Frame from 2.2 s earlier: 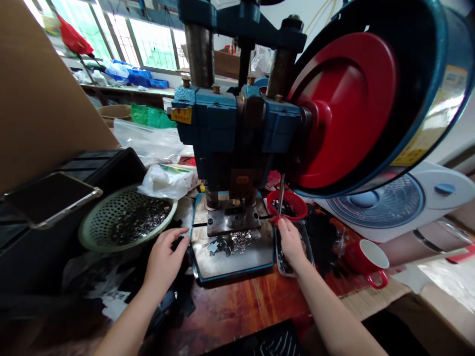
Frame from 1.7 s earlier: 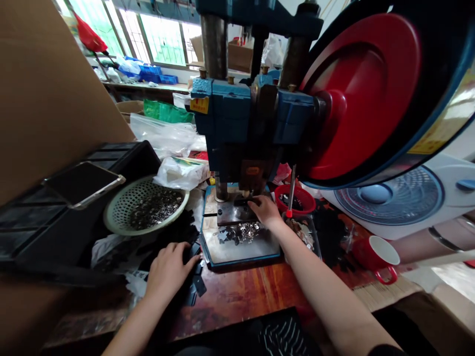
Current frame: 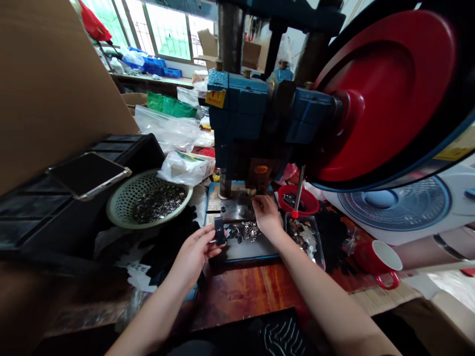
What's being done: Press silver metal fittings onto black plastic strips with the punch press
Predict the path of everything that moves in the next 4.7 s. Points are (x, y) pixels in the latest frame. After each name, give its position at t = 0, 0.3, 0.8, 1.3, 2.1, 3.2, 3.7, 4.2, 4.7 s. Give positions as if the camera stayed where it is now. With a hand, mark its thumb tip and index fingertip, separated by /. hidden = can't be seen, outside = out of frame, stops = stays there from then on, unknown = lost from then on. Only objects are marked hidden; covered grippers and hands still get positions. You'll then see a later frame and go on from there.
black plastic strip: (220, 231) (227, 231) (235, 235) (239, 234) (241, 242) (279, 251) hidden hidden hidden
left hand: (214, 232)/(217, 225) (225, 234)/(226, 225) (234, 241)/(235, 230) (237, 242)/(238, 235) (235, 239)/(233, 232) (233, 267)/(234, 258) (210, 267)/(211, 260) (195, 255)/(191, 246) (198, 245)/(199, 244)
right hand: (254, 201)/(250, 202) (243, 229)/(237, 230) (246, 236)/(243, 233) (250, 235)/(246, 236) (255, 232)/(248, 243) (291, 256)/(285, 257) (325, 233)/(322, 227) (262, 259)/(255, 257) (254, 263)/(247, 260)

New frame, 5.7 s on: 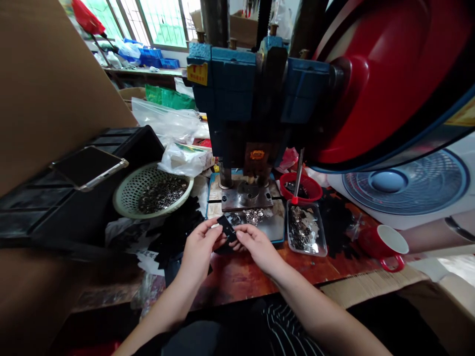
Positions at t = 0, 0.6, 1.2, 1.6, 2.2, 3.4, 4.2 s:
black plastic strip: (227, 229) (233, 233) (249, 232) (248, 237) (249, 241) (246, 206) (247, 184)
left hand: (224, 226)/(220, 220) (229, 229)/(227, 221) (241, 244)/(240, 250) (238, 243)/(236, 252) (237, 245)/(232, 255) (242, 209)/(244, 206) (243, 187)/(247, 182)
right hand: (237, 232)/(233, 231) (241, 229)/(238, 230) (252, 225)/(257, 232) (257, 229)/(262, 244) (255, 238)/(262, 253) (253, 209)/(247, 206) (250, 187)/(247, 182)

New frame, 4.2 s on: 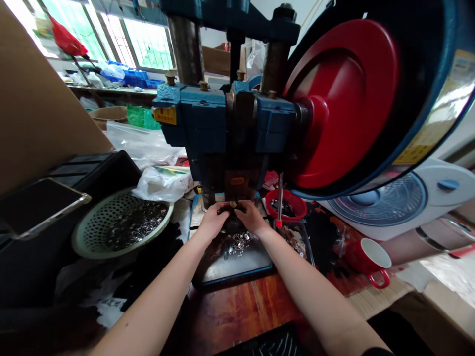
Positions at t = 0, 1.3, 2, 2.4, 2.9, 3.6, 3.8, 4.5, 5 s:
left hand: (228, 211)/(232, 205) (226, 253)/(229, 246) (228, 248)/(227, 249) (215, 246)/(216, 239) (211, 245)/(214, 241) (222, 212)/(223, 211) (221, 213)/(221, 212) stops
right hand: (236, 210)/(233, 204) (251, 258)/(247, 248) (259, 264)/(255, 251) (255, 274)/(251, 274) (237, 209)/(236, 210) (234, 218)/(231, 214) (234, 219)/(231, 213) (232, 218)/(229, 215) (230, 221)/(229, 215)

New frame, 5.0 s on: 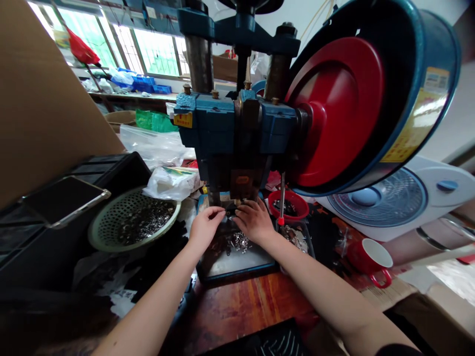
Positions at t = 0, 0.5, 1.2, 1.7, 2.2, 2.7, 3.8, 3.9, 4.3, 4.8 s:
black plastic strip: (231, 208) (236, 208) (231, 207) (237, 207) (233, 208) (233, 208) (209, 228) (200, 236) hidden hidden
left hand: (224, 212)/(224, 211) (233, 208)/(234, 208) (225, 208)/(225, 208) (231, 207)/(233, 207) (231, 209)/(232, 207) (230, 208)/(232, 205) (213, 228)/(216, 226) (204, 235)/(207, 232) (159, 263)/(161, 259) (172, 254)/(171, 245)
right hand: (234, 219)/(233, 213) (245, 213)/(238, 208) (245, 215)/(234, 212) (250, 210)/(238, 206) (246, 215)/(236, 211) (251, 212)/(243, 207) (281, 219)/(273, 223) (283, 220)/(273, 222) (250, 208)/(250, 207) (279, 206)/(277, 206)

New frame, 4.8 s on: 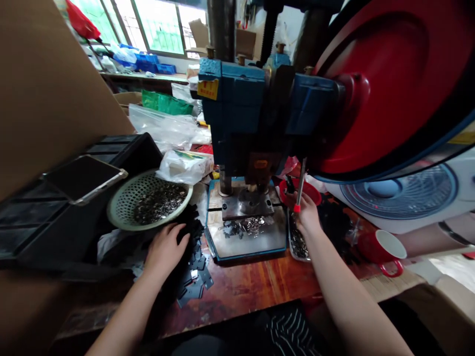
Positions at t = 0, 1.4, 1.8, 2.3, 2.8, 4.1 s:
black plastic strip: hidden (222, 223) (233, 223) (240, 226) (249, 216) (249, 196)
left hand: (186, 234)/(185, 226) (219, 224)/(217, 214) (231, 230)/(228, 213) (235, 220)/(238, 220) (245, 216)/(244, 212) (227, 219)/(227, 218)
right hand: (294, 193)/(290, 193) (252, 203)/(248, 197) (256, 208)/(249, 206) (250, 225)/(246, 230) (255, 215)/(250, 214) (272, 220)/(266, 219)

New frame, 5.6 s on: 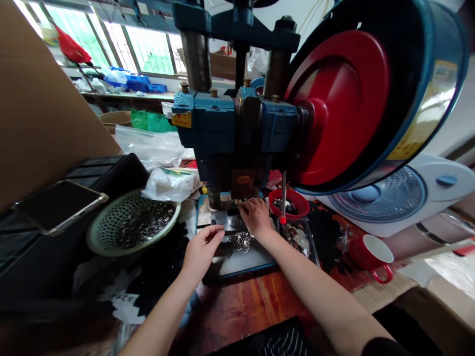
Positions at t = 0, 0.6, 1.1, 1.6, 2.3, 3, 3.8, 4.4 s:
black plastic strip: (235, 209) (236, 208) (233, 208) (221, 206) hidden hidden hidden hidden
black plastic strip: hidden hidden hidden hidden hidden hidden (159, 262) (212, 244)
left hand: (224, 232)/(223, 229) (230, 209)/(231, 208) (231, 210)/(232, 206) (223, 209)/(221, 203) (158, 266)/(158, 260) (162, 263)/(163, 259) (158, 255)/(160, 251) (201, 237)/(215, 236)
right hand: (240, 207)/(240, 209) (243, 211)/(239, 208) (240, 219)/(238, 211) (270, 213)/(259, 214) (267, 214)/(259, 215) (272, 227)/(269, 226) (249, 219)/(244, 220) (242, 207)/(240, 208)

